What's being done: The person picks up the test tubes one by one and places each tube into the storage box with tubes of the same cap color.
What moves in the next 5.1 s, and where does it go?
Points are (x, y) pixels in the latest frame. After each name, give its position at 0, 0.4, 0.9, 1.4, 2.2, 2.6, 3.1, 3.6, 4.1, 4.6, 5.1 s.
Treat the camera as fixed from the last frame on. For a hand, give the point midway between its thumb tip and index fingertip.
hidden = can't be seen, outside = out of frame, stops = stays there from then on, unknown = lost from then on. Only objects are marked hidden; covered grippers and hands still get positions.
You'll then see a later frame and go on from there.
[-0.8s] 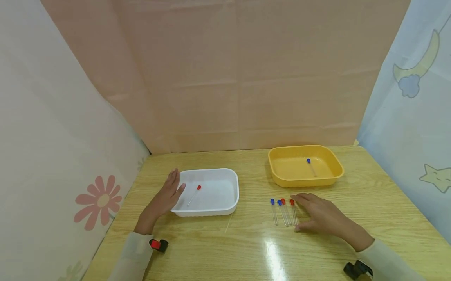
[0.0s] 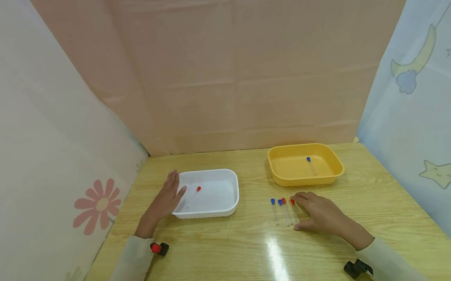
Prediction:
red-capped test tube: (295, 213) (295, 213) (295, 212) (297, 211) (292, 209) (288, 208) (284, 206) (278, 203) (273, 201) (268, 200) (263, 199)
right hand: (298, 215) (297, 214) (298, 214) (299, 212) (295, 210) (292, 210) (288, 207) (283, 204) (277, 202) (272, 201) (265, 200)

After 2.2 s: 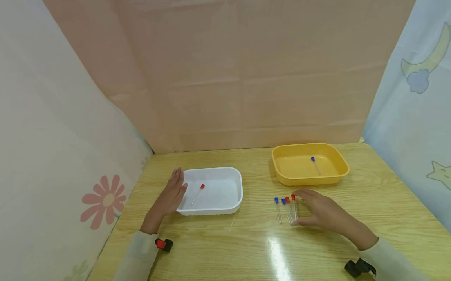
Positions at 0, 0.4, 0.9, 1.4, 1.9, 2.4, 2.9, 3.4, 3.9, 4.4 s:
red-capped test tube: (295, 208) (292, 207) (288, 205) (282, 203) (277, 201) (271, 199) (266, 198) (262, 197) (257, 198) (252, 197)
right hand: (298, 210) (296, 210) (291, 207) (286, 204) (280, 202) (275, 200) (269, 199) (264, 199) (260, 199) (255, 198)

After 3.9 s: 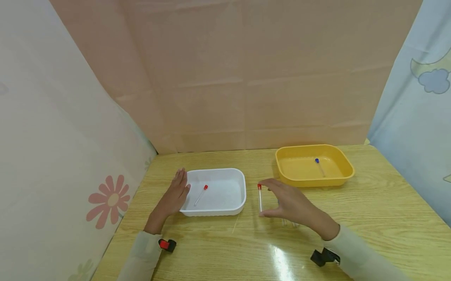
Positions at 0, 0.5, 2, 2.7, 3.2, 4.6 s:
red-capped test tube: (260, 199) (255, 198) (244, 199) (239, 198) (236, 197) (227, 196)
right hand: (263, 201) (258, 200) (247, 201) (242, 200) (239, 199) (229, 198)

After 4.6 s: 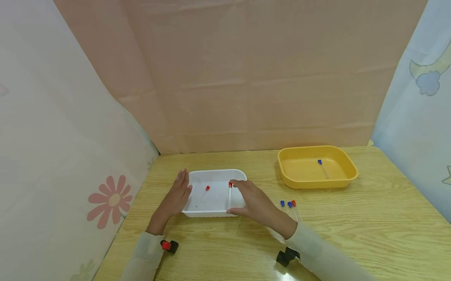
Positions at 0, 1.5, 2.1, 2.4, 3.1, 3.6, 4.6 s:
red-capped test tube: (230, 197) (218, 195) (216, 193) (215, 192) (213, 191) stops
right hand: (232, 199) (220, 197) (217, 195) (216, 193) (214, 193) stops

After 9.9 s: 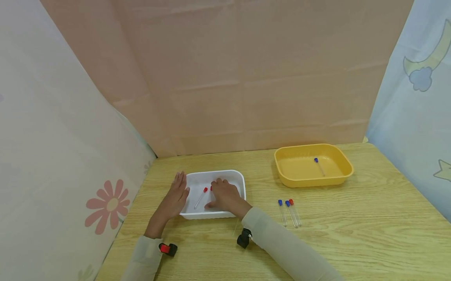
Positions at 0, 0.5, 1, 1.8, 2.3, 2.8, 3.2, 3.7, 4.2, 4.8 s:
right hand: (211, 201) (210, 197) (210, 195) (206, 193) (205, 193) (206, 193) (207, 194) (210, 195) (217, 196) (227, 199)

